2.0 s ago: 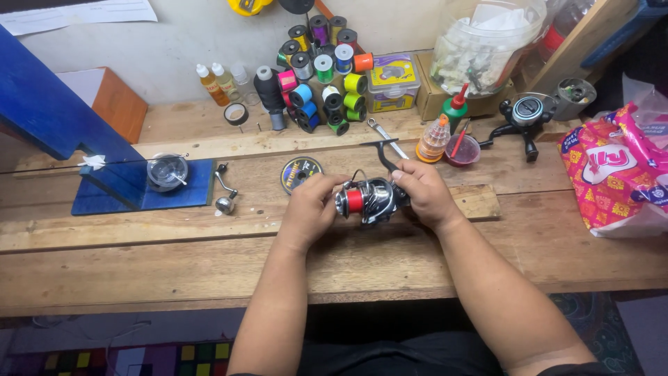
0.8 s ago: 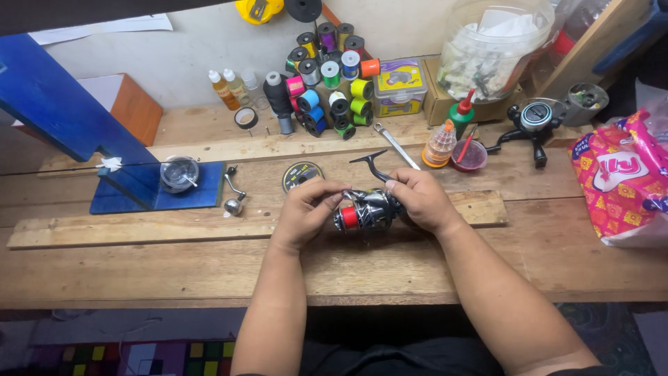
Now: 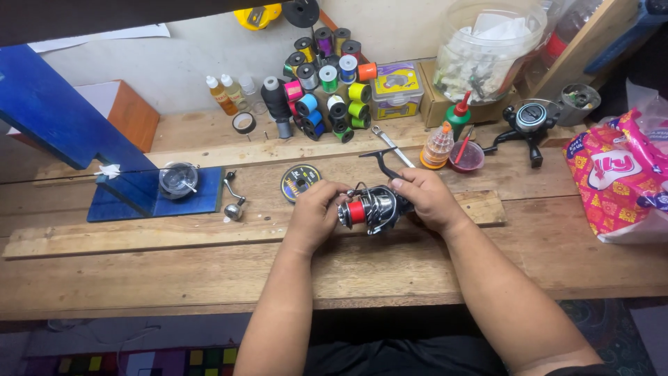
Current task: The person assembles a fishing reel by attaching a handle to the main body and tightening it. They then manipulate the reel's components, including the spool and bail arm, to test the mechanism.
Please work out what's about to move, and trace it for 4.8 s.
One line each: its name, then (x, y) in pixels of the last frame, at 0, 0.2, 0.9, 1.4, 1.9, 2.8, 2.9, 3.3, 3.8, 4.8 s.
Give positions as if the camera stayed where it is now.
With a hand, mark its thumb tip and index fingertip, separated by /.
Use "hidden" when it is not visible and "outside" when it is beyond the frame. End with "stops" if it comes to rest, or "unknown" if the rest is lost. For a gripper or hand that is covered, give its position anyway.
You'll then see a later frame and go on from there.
black and silver spinning reel with red line: (374, 207) (371, 212) (375, 209) (377, 192) (372, 211) (368, 210) (367, 214) (361, 219) (352, 216) (378, 161)
left hand: (346, 195)/(350, 190) (343, 198)/(347, 194) (345, 199)/(348, 192) (356, 217)/(356, 206) (343, 196)/(346, 192) (334, 182)/(342, 182) (334, 183)/(345, 186) (335, 181)/(346, 186) (342, 183)/(348, 188) (359, 202)/(357, 201)
right hand: (390, 179)/(390, 189) (389, 186)/(389, 195) (393, 184)/(392, 193) (402, 172)/(397, 180) (390, 188)/(390, 196) (389, 174)/(386, 165) (397, 181)/(392, 154) (383, 194)/(375, 178) (377, 211)/(371, 206) (411, 162)/(395, 181)

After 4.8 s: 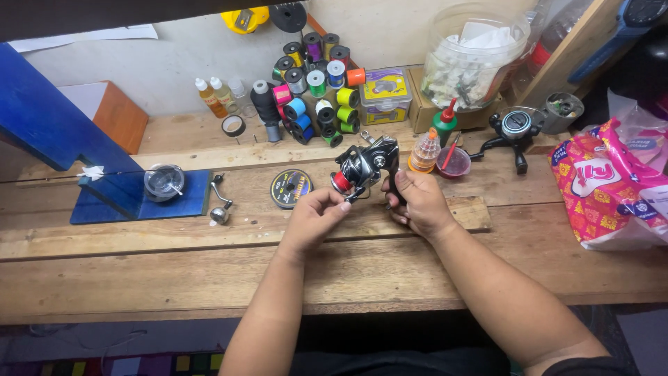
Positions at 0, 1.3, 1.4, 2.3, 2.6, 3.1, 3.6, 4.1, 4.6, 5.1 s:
black and silver spinning reel with red line: (365, 167) (372, 161) (371, 164) (369, 165) (366, 170) (367, 168) (363, 174) (365, 167) (357, 172) (355, 152)
left hand: (348, 208)/(345, 207) (361, 199)/(354, 197) (361, 199)/(354, 196) (356, 198)/(349, 195) (320, 182)/(325, 172) (358, 199)/(350, 203) (320, 185)/(324, 175) (349, 200)/(338, 209) (318, 181)/(318, 173) (349, 191)/(339, 192)
right hand: (398, 167)/(383, 186) (403, 163)/(386, 180) (404, 164)/(386, 182) (401, 165)/(386, 184) (398, 167)/(386, 188) (399, 167)/(385, 186) (394, 170)/(384, 190) (397, 168)/(385, 186) (391, 169)/(381, 187) (385, 153)/(371, 168)

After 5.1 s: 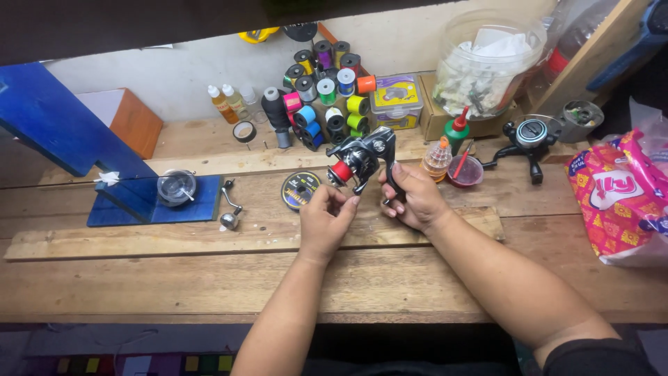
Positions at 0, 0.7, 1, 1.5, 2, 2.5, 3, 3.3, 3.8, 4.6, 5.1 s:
black and silver spinning reel with red line: (362, 160) (357, 167) (358, 162) (355, 168) (351, 175) (361, 162) (358, 173) (358, 170) (360, 166) (355, 175) (362, 166)
left hand: (355, 199)/(346, 200) (327, 192)/(330, 187) (336, 193)/(345, 203) (333, 196)/(336, 199) (307, 187)/(314, 180) (356, 202)/(353, 204) (321, 195)/(327, 185) (329, 191)/(333, 182) (355, 199)/(339, 202) (320, 190)/(326, 183) (357, 198)/(343, 200)

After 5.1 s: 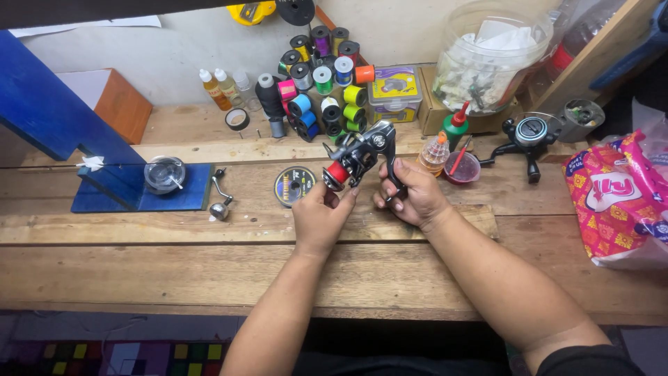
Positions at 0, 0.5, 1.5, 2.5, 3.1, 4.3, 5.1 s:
left hand: (353, 191)/(339, 193) (322, 183)/(325, 173) (352, 194)/(342, 195) (360, 196)/(360, 192) (326, 182)/(328, 173) (329, 187)/(331, 177) (365, 197)/(355, 195)

